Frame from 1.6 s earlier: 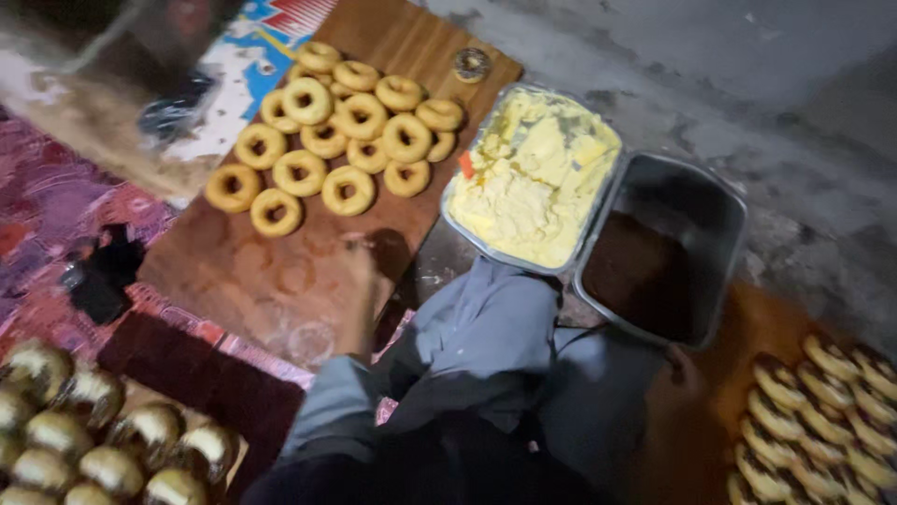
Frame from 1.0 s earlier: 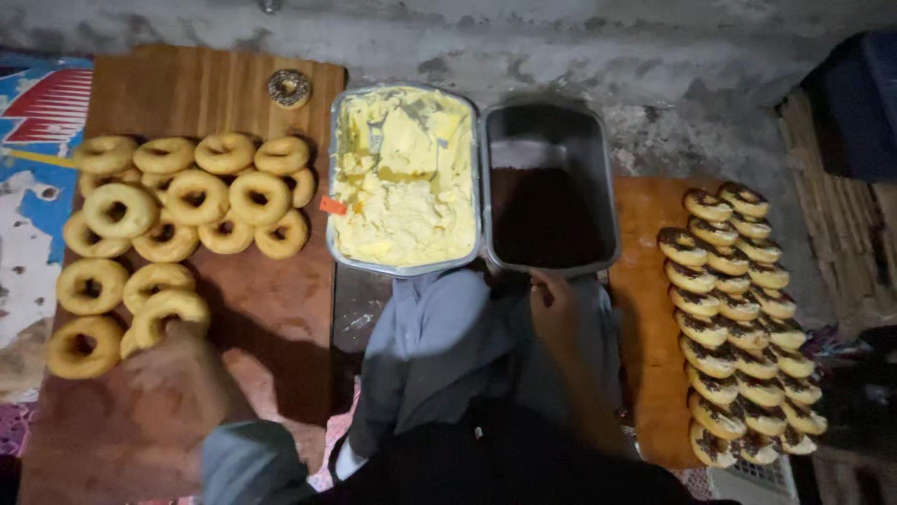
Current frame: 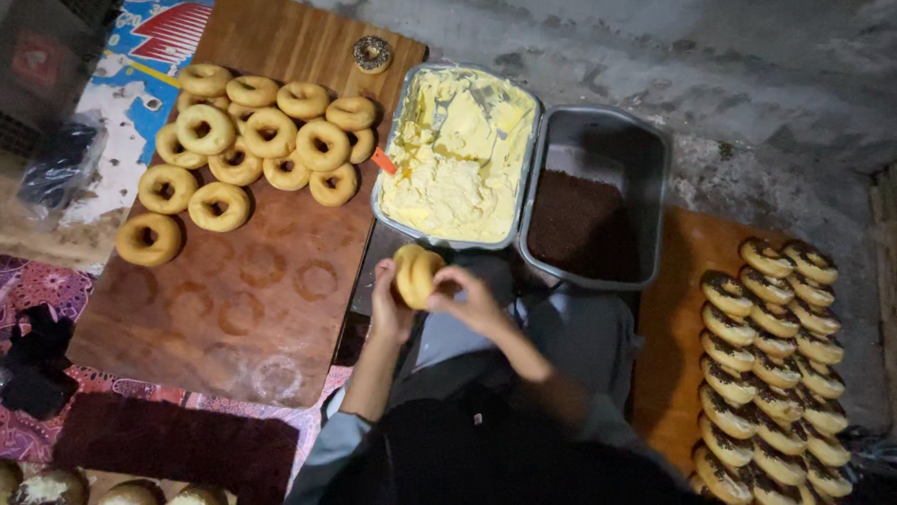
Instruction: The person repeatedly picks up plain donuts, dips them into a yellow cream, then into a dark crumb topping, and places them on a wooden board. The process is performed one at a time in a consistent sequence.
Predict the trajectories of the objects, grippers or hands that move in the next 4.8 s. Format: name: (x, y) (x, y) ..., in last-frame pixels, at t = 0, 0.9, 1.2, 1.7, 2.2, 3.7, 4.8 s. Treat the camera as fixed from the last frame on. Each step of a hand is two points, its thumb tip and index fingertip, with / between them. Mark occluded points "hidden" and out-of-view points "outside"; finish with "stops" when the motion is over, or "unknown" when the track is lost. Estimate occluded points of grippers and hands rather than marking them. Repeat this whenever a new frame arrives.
ring donut: (425, 278) (424, 221) (463, 198) (415, 252) (471, 220) (669, 269) (752, 265)
ring donut: (405, 274) (394, 256) (401, 262) (402, 268) (433, 272) (498, 290) (568, 267)
left hand: (394, 266)/(394, 264) (368, 260)/(394, 247) (375, 264)/(397, 250) (392, 265)/(417, 247) (408, 262)/(432, 250) (458, 281)/(480, 273) (496, 269)/(515, 277)
right hand: (436, 292)/(444, 270) (426, 254)/(421, 230) (442, 226)/(440, 204) (431, 276)/(420, 244) (449, 251)/(453, 218) (694, 281)/(691, 270) (593, 261)/(578, 250)

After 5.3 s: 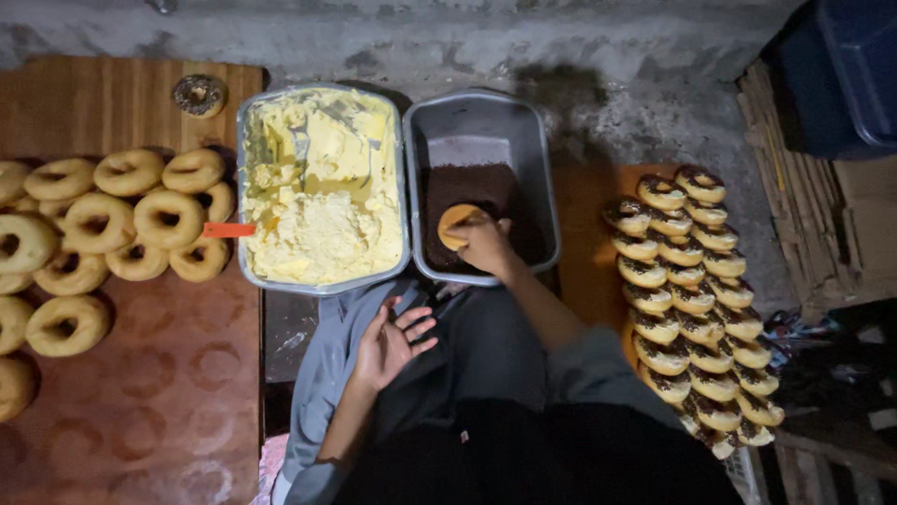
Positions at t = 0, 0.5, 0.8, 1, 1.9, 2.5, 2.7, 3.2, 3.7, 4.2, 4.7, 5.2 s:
ring donut: (464, 227) (580, 247) (630, 221) (590, 213) (539, 243) (631, 192) (609, 192) stops
ring donut: (67, 325) (67, 325) (67, 325) (67, 325) (67, 325) (67, 325) (67, 325) (67, 325) (56, 332) (32, 347) (122, 362) (326, 375)
ring donut: (7, 387) (7, 387) (7, 387) (7, 387) (7, 387) (7, 387) (7, 387) (7, 387) (7, 387) (7, 387) (39, 390) (279, 360)
ring donut: (7, 324) (7, 324) (7, 324) (7, 324) (7, 324) (7, 324) (7, 324) (7, 324) (7, 324) (7, 324) (84, 322) (159, 339)
left hand: (382, 308)/(399, 300) (377, 306)/(398, 293) (375, 303)/(400, 291) (376, 299)/(399, 288) (383, 292)/(399, 280) (384, 290)/(403, 278) (381, 290)/(400, 277) (302, 299)/(322, 293) (64, 325)/(55, 341) (36, 346)/outside (77, 348)/(8, 342) (319, 383)/(292, 371)
right hand: (464, 234)/(460, 217) (611, 254)/(598, 237) (658, 228)/(649, 212) (624, 208)/(604, 200) (573, 236)/(564, 220) (650, 191)/(656, 188) (652, 216)/(651, 214) (487, 315)/(485, 306) (479, 323)/(476, 311) (475, 326)/(474, 317) (469, 324)/(470, 316) (404, 340)/(391, 329)

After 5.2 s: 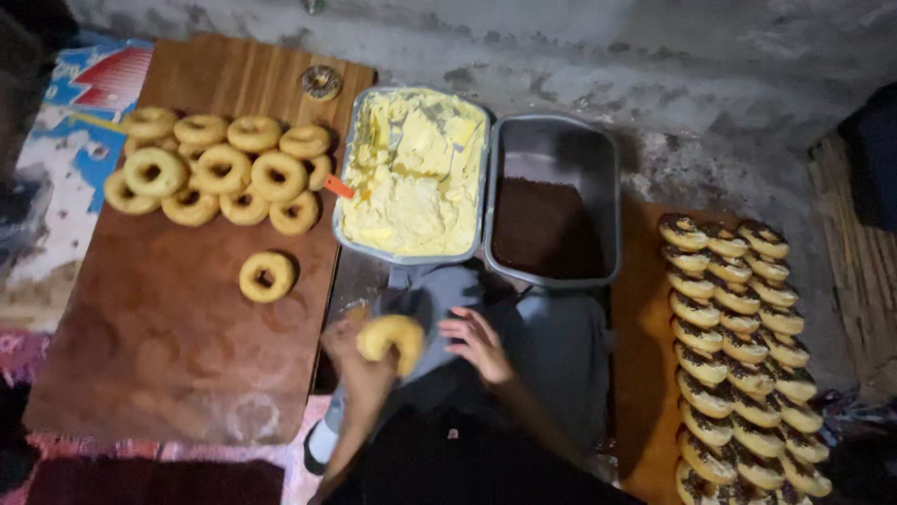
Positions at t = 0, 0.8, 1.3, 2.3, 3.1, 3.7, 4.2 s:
ring donut: (391, 342) (422, 222) (403, 205) (402, 271) (455, 295) (510, 270) (545, 232)
ring donut: (356, 317) (385, 316) (376, 287) (394, 294) (428, 283) (442, 294) (465, 318)
left hand: (387, 345)/(367, 328) (348, 304)/(375, 293) (343, 290)/(364, 274) (365, 285)/(391, 268) (416, 289)/(436, 267) (411, 284)/(439, 271) (433, 304)/(458, 296)
right hand: (470, 325)/(459, 314) (421, 254)/(416, 234) (406, 249)/(394, 231) (420, 297)/(408, 264) (452, 310)/(459, 272) (485, 285)/(498, 252) (537, 237)/(539, 219)

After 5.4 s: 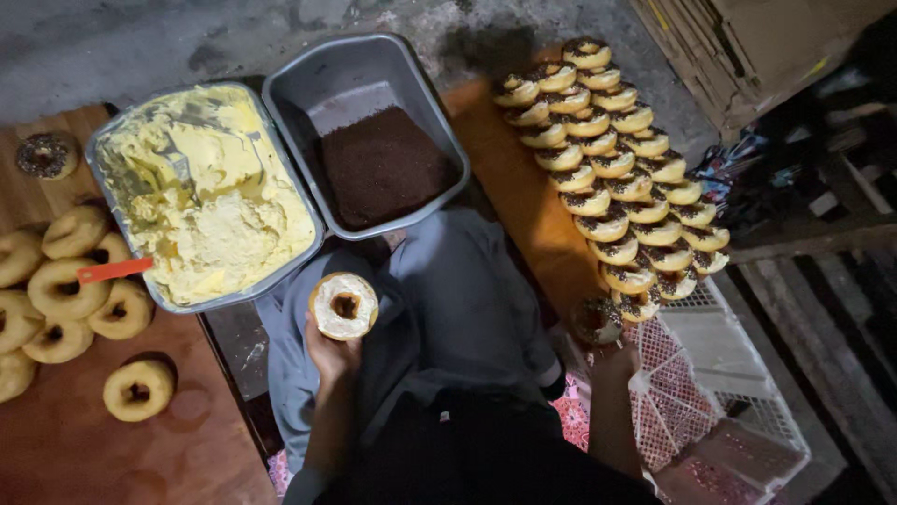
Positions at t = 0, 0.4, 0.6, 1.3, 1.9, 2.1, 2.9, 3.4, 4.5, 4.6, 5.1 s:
ring donut: (343, 306) (349, 302) (401, 306) (373, 186) (568, 271) (589, 288) (582, 289) (566, 304) stops
ring donut: (137, 390) (137, 390) (137, 390) (137, 390) (137, 390) (137, 390) (137, 390) (111, 378) (250, 370) (236, 375) (223, 361)
ring donut: (69, 288) (69, 288) (69, 288) (69, 288) (69, 288) (69, 288) (69, 288) (69, 288) (285, 319) (258, 345) (209, 342)
left hand: (306, 314)/(330, 290) (314, 306)/(338, 285) (361, 285)/(384, 278) (319, 295)/(337, 278) (317, 292)/(336, 275) (318, 294)/(338, 277) (294, 324)/(309, 304) (90, 384)/(65, 406) (240, 380)/(220, 374) (213, 385)/(208, 380) (172, 373)/(202, 341)
right hand: (633, 329)/(621, 314) (617, 308)/(623, 301) (468, 274)/(452, 262) (376, 194)/(369, 180) (594, 278)/(587, 262) (609, 296)/(613, 288) (562, 296)/(606, 266) (517, 293)/(534, 267) (269, 343)/(257, 322) (262, 368)/(247, 344) (226, 352)/(196, 339)

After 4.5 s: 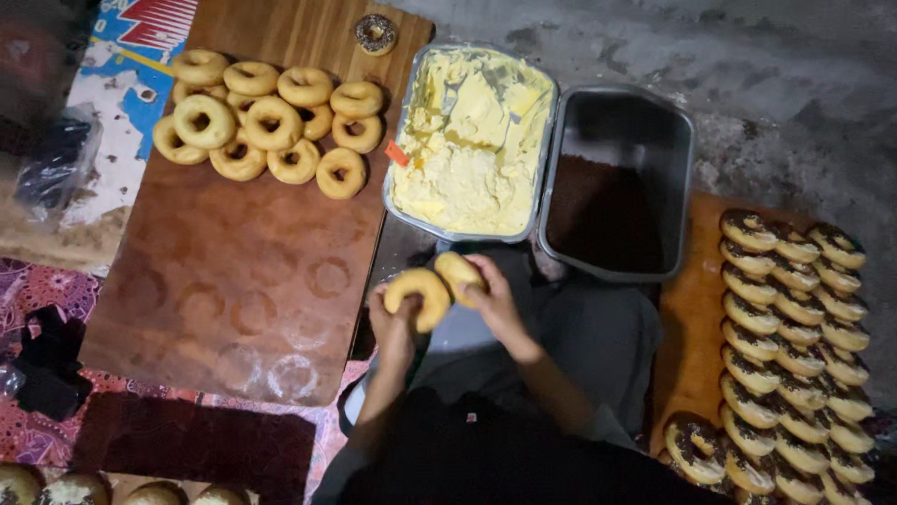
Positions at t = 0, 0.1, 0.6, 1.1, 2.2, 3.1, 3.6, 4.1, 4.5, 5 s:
ring donut: (416, 297) (407, 293) (399, 274) (405, 271) (466, 259) (493, 290) (495, 286) (537, 340) (604, 230) (628, 261)
ring donut: (460, 278) (432, 283) (412, 256) (419, 253) (498, 259) (674, 317) (718, 421) (708, 427) stops
left hand: (415, 302)/(405, 286) (399, 291)/(396, 284) (374, 259)/(405, 251) (377, 257)/(408, 246) (444, 248)/(473, 239) (466, 273)/(495, 269) (471, 269)/(500, 265) (524, 302)/(541, 307) (499, 282)/(522, 284) (495, 282)/(518, 281)
right hand: (456, 291)/(457, 269) (441, 307)/(444, 281) (432, 277)/(424, 253) (436, 271)/(426, 246) (519, 290)/(508, 253) (710, 335)/(698, 322) (742, 441)/(754, 432) (615, 356)/(594, 343) (606, 233)/(603, 221) (663, 265)/(651, 252)

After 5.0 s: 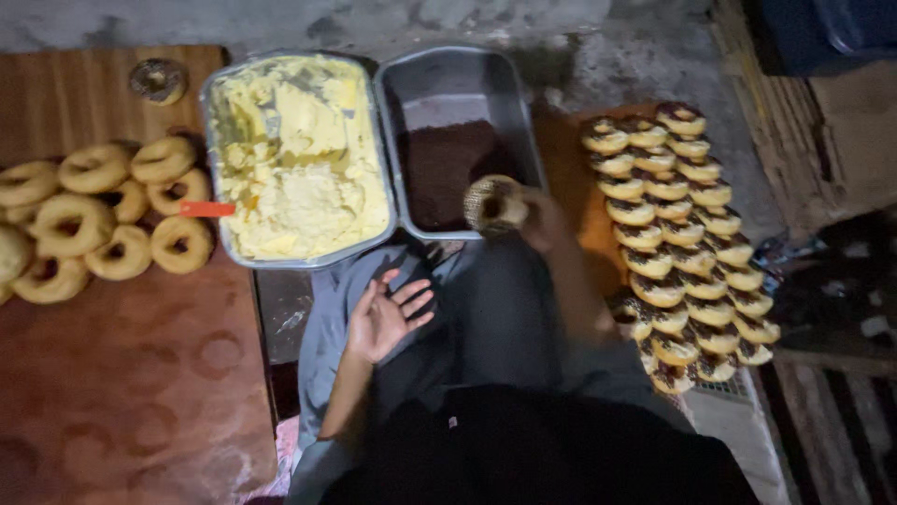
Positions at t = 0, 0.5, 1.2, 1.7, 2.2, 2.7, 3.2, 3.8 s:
ring donut: (495, 205) (626, 272) (609, 291) stops
ring donut: (181, 243) (181, 243) (181, 243) (181, 243) (181, 243) (171, 188) (204, 310) (308, 315)
ring donut: (178, 191) (178, 191) (178, 191) (178, 191) (178, 191) (178, 255) (179, 327) (290, 337)
left hand: (372, 282)/(395, 271) (369, 278)/(395, 268) (374, 281)/(399, 270) (371, 283)/(395, 271) (178, 295)/(192, 296) (173, 199)/(142, 222) (191, 301)/(177, 322) (271, 333)/(277, 333)
right hand: (524, 196)/(510, 189) (649, 281)/(655, 266) (599, 321)/(635, 310) (594, 306)/(646, 274) (551, 288)/(584, 264) (514, 276)/(525, 256) (491, 274)/(499, 257) (316, 328)/(308, 306)

